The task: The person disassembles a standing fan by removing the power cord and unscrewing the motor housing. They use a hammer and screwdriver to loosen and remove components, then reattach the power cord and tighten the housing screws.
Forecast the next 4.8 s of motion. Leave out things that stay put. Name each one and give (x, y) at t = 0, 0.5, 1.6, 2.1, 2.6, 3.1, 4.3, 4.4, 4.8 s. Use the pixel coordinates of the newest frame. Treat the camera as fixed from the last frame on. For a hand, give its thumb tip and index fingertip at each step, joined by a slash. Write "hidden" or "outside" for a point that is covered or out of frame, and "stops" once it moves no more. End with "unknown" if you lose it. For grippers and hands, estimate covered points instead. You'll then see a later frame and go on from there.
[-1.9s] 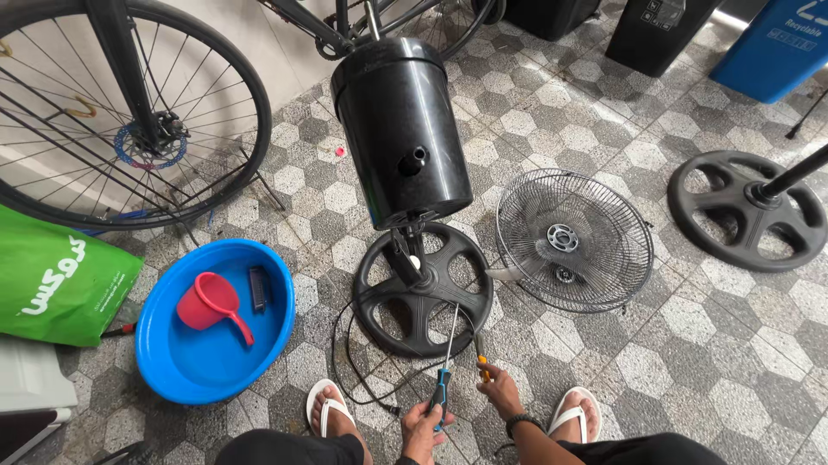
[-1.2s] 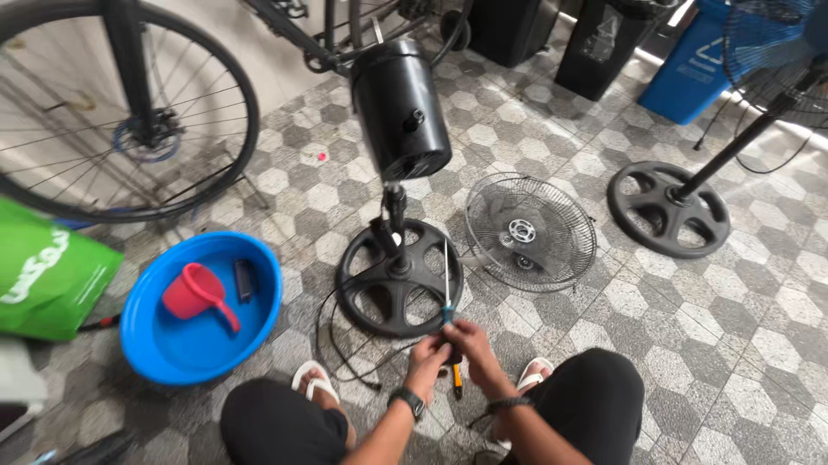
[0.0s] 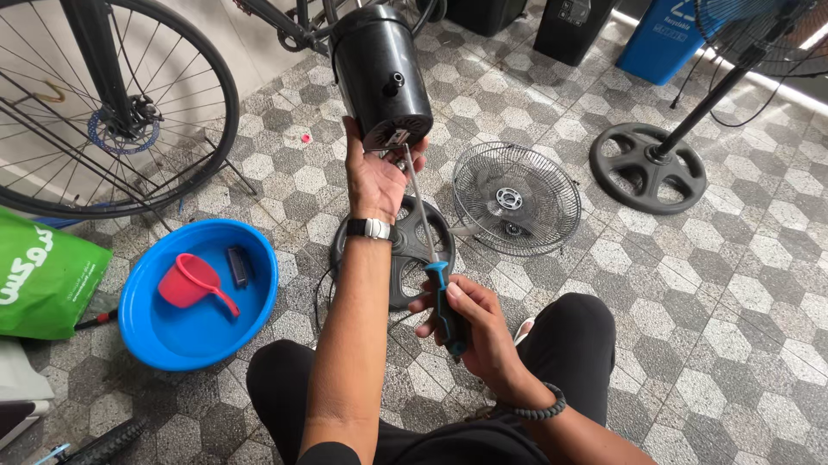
blue and black screwdriver: (437, 269) (452, 313) (458, 313) (458, 314) (454, 315) (463, 314) (502, 297) stops
black standing fan with bare motor housing: (380, 80) (400, 113) (400, 118) (401, 119) (403, 119) (403, 120) (413, 121) stops
left hand: (344, 124)/(398, 118) (363, 164)/(408, 148) (375, 176)/(421, 153) (376, 178)/(420, 156) (378, 179)/(420, 156) (379, 180)/(421, 156) (409, 198)/(450, 181) (420, 202)/(455, 190) (420, 191)/(441, 187)
right hand: (454, 288)/(426, 287) (468, 332)/(441, 329) (478, 331)/(449, 330) (476, 333)/(448, 332) (471, 335)/(446, 334) (480, 333)/(458, 332) (524, 318)/(513, 280) (521, 322)/(513, 279) (519, 322)/(510, 280)

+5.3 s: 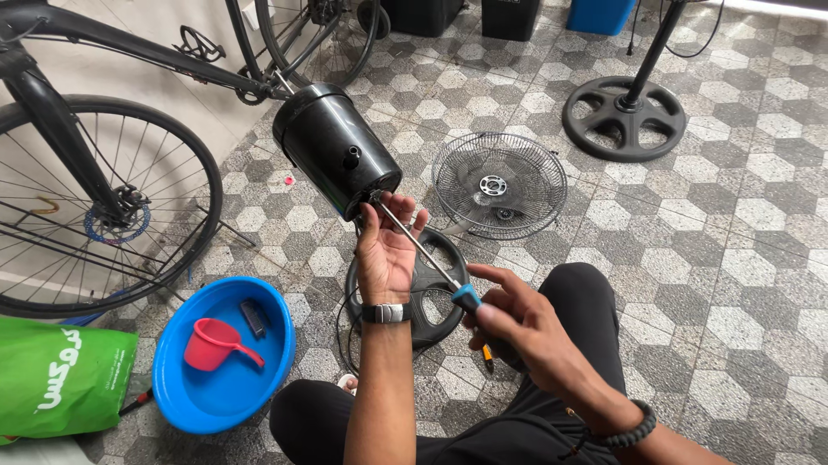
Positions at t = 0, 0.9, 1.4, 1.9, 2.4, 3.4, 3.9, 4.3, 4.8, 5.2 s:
left hand: (363, 208)/(385, 198) (365, 209)/(387, 198) (367, 208)/(389, 198) (367, 208)/(389, 198) (365, 208)/(391, 197) (365, 207)/(389, 196) (362, 213)/(377, 202) (360, 216)/(377, 205) (375, 225)/(401, 211) (407, 241)/(430, 245)
right hand: (477, 312)/(466, 268) (469, 306)/(453, 270) (457, 304)/(442, 275) (454, 294)/(438, 264) (463, 282)/(435, 253) (482, 344)/(480, 294) (494, 332)/(487, 286) (491, 337)/(492, 294) (497, 328)/(493, 280) (476, 357)/(489, 292)

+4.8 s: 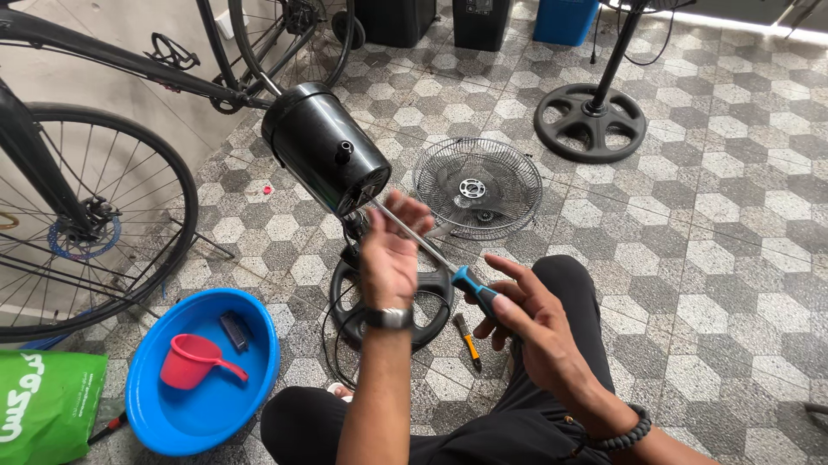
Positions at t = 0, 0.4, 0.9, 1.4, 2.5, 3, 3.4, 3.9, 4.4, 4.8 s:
blue and black screwdriver: (462, 275) (459, 274) (452, 278) (456, 278) (451, 282) (448, 282) stops
left hand: (372, 211)/(397, 198) (404, 225)/(427, 229) (354, 203)/(373, 192) stops
right hand: (498, 300)/(489, 258) (478, 331)/(488, 267) (496, 320)/(482, 283) (489, 324)/(483, 288) (495, 318)/(475, 286) (493, 319)/(471, 291) (499, 309)/(464, 292) (458, 336)/(459, 276) (469, 326)/(460, 277) (450, 336)/(455, 269)

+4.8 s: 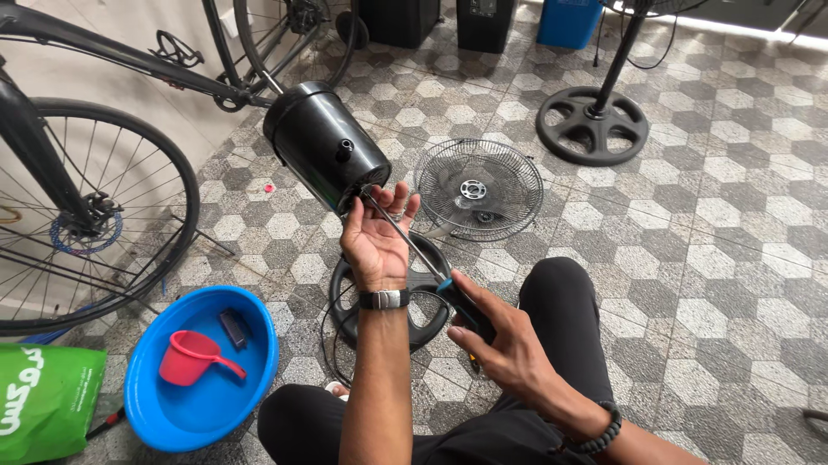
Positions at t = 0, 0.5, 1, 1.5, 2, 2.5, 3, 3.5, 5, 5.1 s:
blue and black screwdriver: (445, 285) (444, 285) (446, 281) (443, 285) (445, 285) (422, 311) outside (369, 345) (476, 362) (476, 362)
black standing fan with bare motor housing: (326, 146) (321, 144) (324, 144) (322, 143) (322, 143) (319, 147) (319, 147) (319, 147) (276, 192) (284, 188)
left hand: (352, 198)/(372, 191) (348, 198)/(368, 191) (352, 195)/(374, 182) (352, 193)/(372, 186) (352, 196)/(376, 184) (407, 292)/(430, 294) outside (372, 347)/(381, 346) (393, 307)/(381, 316) (391, 287)/(375, 302)
right hand: (448, 333)/(453, 267) (456, 326)/(452, 274) (455, 319)/(456, 261) (454, 317)/(451, 271) (462, 322)/(455, 276) (449, 341)/(440, 296) (423, 304)/(420, 292) (449, 299)/(448, 305) (469, 338)/(470, 338) (467, 334)/(470, 333)

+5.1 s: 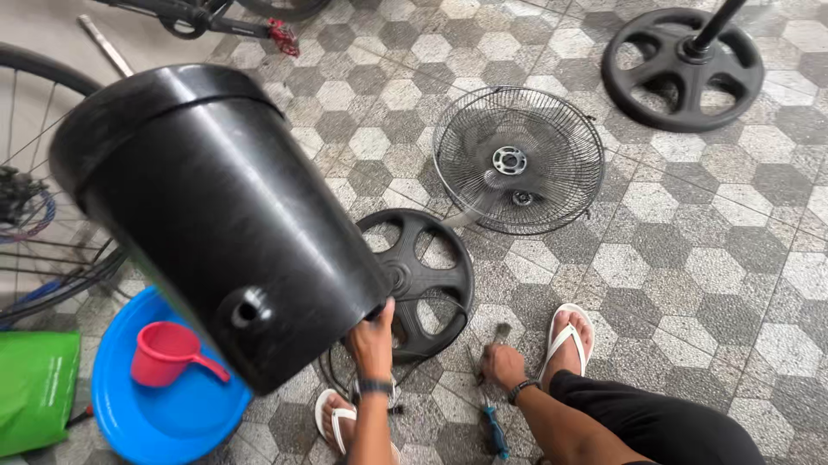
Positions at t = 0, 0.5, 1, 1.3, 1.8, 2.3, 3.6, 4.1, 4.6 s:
blue and black screwdriver: (489, 411) (489, 411) (503, 411) (502, 415) (485, 411) (442, 392) stops
orange-handled brush: (495, 346) (495, 346) (495, 346) (495, 346) (495, 346) (495, 346) (450, 326) (459, 327) (412, 373)
black standing fan with bare motor housing: (222, 220) (219, 201) (196, 130) (217, 129) (289, 122) (276, 135) (234, 128) stops
left hand: (389, 308)/(370, 320) (372, 273)/(359, 269) (365, 245)/(364, 247) (363, 241)/(362, 241) (382, 235)/(372, 232) (381, 234)/(373, 223) (417, 389)/(414, 393) (423, 371)/(420, 379) (382, 356)/(393, 360)
right hand: (480, 357)/(483, 354) (468, 378)/(456, 355) (492, 360)/(493, 354) (501, 355)/(516, 353) (503, 358)/(506, 358) (461, 347)/(460, 323) (439, 351)/(432, 333) (448, 349)/(450, 344) (416, 458)/(415, 441)

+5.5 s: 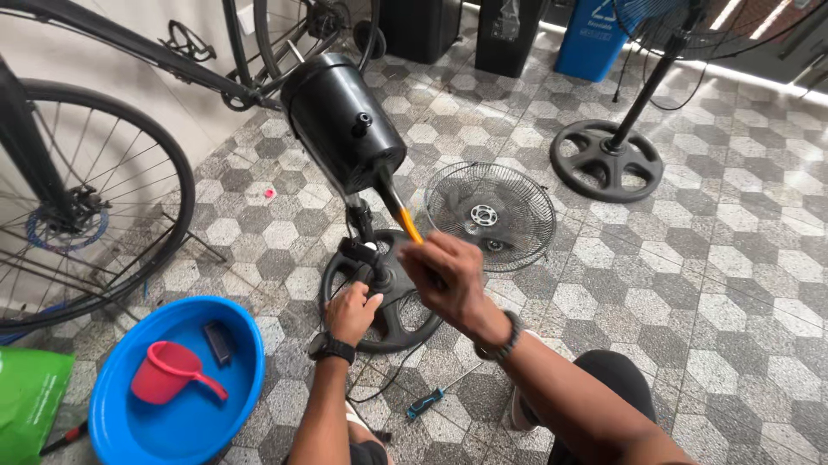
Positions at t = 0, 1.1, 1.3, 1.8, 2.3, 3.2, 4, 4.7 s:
orange-handled brush: (408, 223) (448, 122) (381, 64) (351, 56) (320, 47) (360, 63) (417, 160) (505, 200)
black standing fan with bare motor housing: (343, 123) (360, 116) (363, 115) (366, 115) (352, 115) (366, 113) (347, 124) (316, 121)
left hand: (379, 292)/(365, 286) (372, 285)/(359, 278) (373, 282)/(360, 278) (373, 280)/(362, 278) (370, 277)/(358, 275) (370, 284)/(356, 282) (369, 228)/(340, 222) (335, 167)/(322, 166)
right hand: (405, 246)/(405, 245) (461, 117)/(465, 118) (393, 15)/(401, 26) (280, 33)/(298, 32) (330, 38)/(331, 43) (388, 83)/(383, 82) (431, 149)/(428, 155) (512, 200)/(505, 202)

